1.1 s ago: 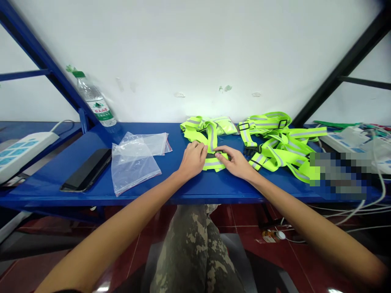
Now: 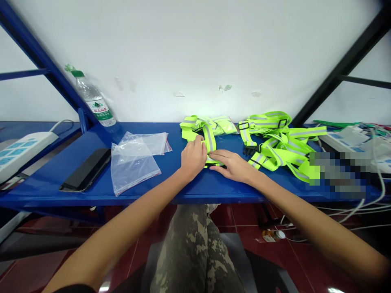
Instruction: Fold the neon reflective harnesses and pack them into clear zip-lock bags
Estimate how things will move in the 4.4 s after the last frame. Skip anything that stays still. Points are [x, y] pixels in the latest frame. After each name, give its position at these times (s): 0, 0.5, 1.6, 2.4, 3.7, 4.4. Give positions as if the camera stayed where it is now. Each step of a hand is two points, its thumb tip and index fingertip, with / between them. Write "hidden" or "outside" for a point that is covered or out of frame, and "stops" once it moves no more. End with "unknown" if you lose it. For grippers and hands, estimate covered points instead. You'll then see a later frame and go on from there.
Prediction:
left hand: [203, 145]/[204, 142] [205, 144]/[204, 151] [201, 140]/[203, 141] [202, 147]/[202, 148] [204, 134]/[203, 145] [206, 141]/[204, 147]
right hand: [210, 169]/[205, 158] [208, 155]/[209, 160] [202, 144]/[208, 154] [205, 167]/[207, 156] [208, 140]/[214, 151] [209, 143]/[209, 146]

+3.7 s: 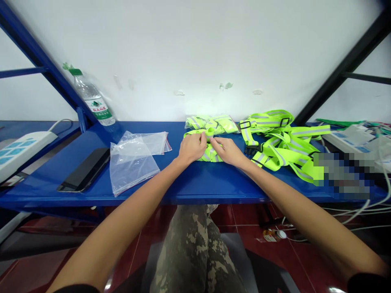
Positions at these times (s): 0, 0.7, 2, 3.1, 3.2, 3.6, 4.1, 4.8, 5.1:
neon yellow reflective harness: [207, 146] [208, 146] [209, 147] [210, 152] [211, 152] [214, 142] [211, 144] [215, 139] [213, 147]
left hand: [205, 133]/[203, 144] [206, 140]/[205, 146] [207, 142]/[205, 149] [209, 136]/[202, 151] [208, 135]/[204, 148] [205, 132]/[199, 137] [205, 129]/[203, 129] [208, 147]/[214, 143] [205, 152]/[210, 150]
right hand: [209, 139]/[215, 150] [210, 143]/[210, 146] [210, 154]/[212, 154] [210, 158]/[211, 143] [210, 158]/[212, 145] [217, 144]/[220, 137] [211, 147]/[212, 138] [220, 141]/[218, 138] [218, 148]/[214, 146]

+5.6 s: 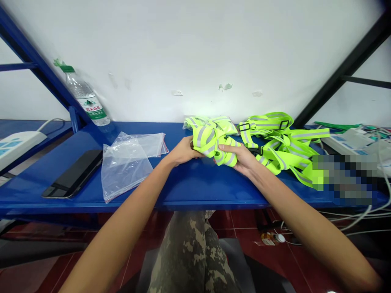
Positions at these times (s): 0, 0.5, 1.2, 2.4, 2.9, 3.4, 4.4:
neon yellow reflective harness: [213, 145] [213, 149] [212, 150] [200, 147] [199, 144] [202, 145] [206, 146]
clear zip-lock bag: [143, 145] [143, 145] [143, 145] [143, 145] [140, 147] [159, 142] [158, 145]
left hand: [208, 155]/[207, 147] [204, 131]/[209, 133] [210, 136]/[211, 139] [200, 130]/[200, 134] [170, 143]/[168, 125] [175, 144]/[181, 133] [185, 143]/[184, 134]
right hand: [218, 148]/[216, 143] [211, 153]/[215, 148] [210, 155]/[216, 144] [196, 152]/[201, 141] [192, 148]/[200, 139] [200, 148]/[207, 140] [207, 147]/[210, 141]

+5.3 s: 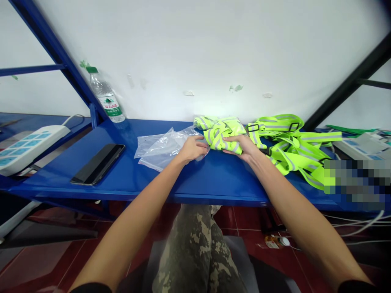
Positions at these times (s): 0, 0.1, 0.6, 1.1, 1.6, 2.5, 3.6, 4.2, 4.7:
neon yellow reflective harness: [222, 140] [222, 139] [221, 144] [219, 147] [221, 141] [221, 138] [215, 136] [212, 136] [209, 136]
clear zip-lock bag: [175, 144] [176, 144] [174, 141] [174, 140] [188, 129] [197, 129] [201, 130] stops
left hand: [207, 154]/[207, 139] [209, 158]/[211, 140] [200, 139]/[196, 125] [203, 141]/[203, 127] [210, 143]/[212, 128] [216, 144]/[222, 136] [220, 146]/[218, 137] [221, 146]/[209, 140] [214, 145]/[208, 144]
right hand: [223, 140]/[226, 135] [223, 140]/[226, 135] [222, 143]/[221, 138] [216, 149]/[216, 141] [218, 143]/[219, 136] [217, 140]/[221, 135] [221, 131]/[222, 132] [219, 143]/[219, 134] [216, 140]/[215, 136]

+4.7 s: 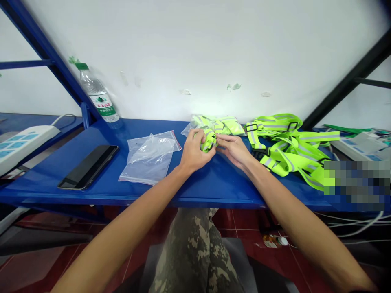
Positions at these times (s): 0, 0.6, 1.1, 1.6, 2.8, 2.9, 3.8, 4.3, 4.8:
clear zip-lock bag: [199, 131] [203, 132] [204, 132] [206, 134] [205, 135] [204, 134] [205, 134] [208, 135] [208, 134]
left hand: [212, 146]/[205, 144] [206, 142]/[204, 143] [203, 141]/[201, 136] [212, 145]/[204, 137] [208, 148]/[211, 149] [212, 149]/[213, 151] [216, 154]/[218, 154] [217, 154]/[212, 149] [213, 156]/[214, 156]
right hand: [214, 141]/[212, 136] [214, 140]/[213, 140] [213, 143]/[217, 138] [214, 140]/[218, 141] [220, 147]/[214, 146] [221, 146]/[216, 146] [223, 142]/[225, 140] [227, 142]/[229, 137] [228, 144]/[228, 138]

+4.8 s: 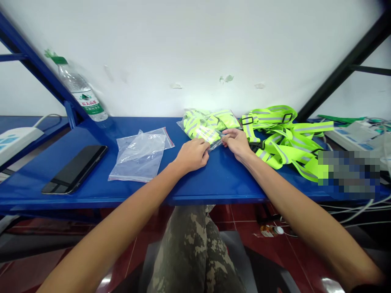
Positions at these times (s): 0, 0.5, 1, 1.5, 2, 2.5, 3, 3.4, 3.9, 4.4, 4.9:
neon yellow reflective harness: [201, 129] [199, 129] [198, 130] [198, 130] [198, 130] [198, 130] [197, 130] [198, 131] [199, 130] [197, 130] [206, 141]
clear zip-lock bag: [201, 130] [199, 130] [198, 131] [198, 131] [198, 131] [198, 130] [197, 131] [198, 132] [199, 132] [197, 130] [207, 141]
left hand: [206, 152]/[207, 152] [207, 154]/[206, 154] [203, 156]/[203, 156] [203, 155]/[202, 157] [203, 155]/[202, 157] [204, 155]/[202, 155] [204, 155]/[204, 153] [204, 154]/[205, 152] [205, 155]/[207, 152] [209, 141]/[212, 141] [223, 127]/[223, 120]
right hand: [221, 139]/[222, 133] [215, 144]/[211, 142] [212, 153]/[204, 151] [214, 153]/[201, 151] [214, 153]/[202, 151] [213, 153]/[202, 152] [216, 151]/[208, 151] [216, 151]/[208, 149] [220, 143]/[215, 142] [219, 131]/[219, 135] [223, 126]/[227, 128]

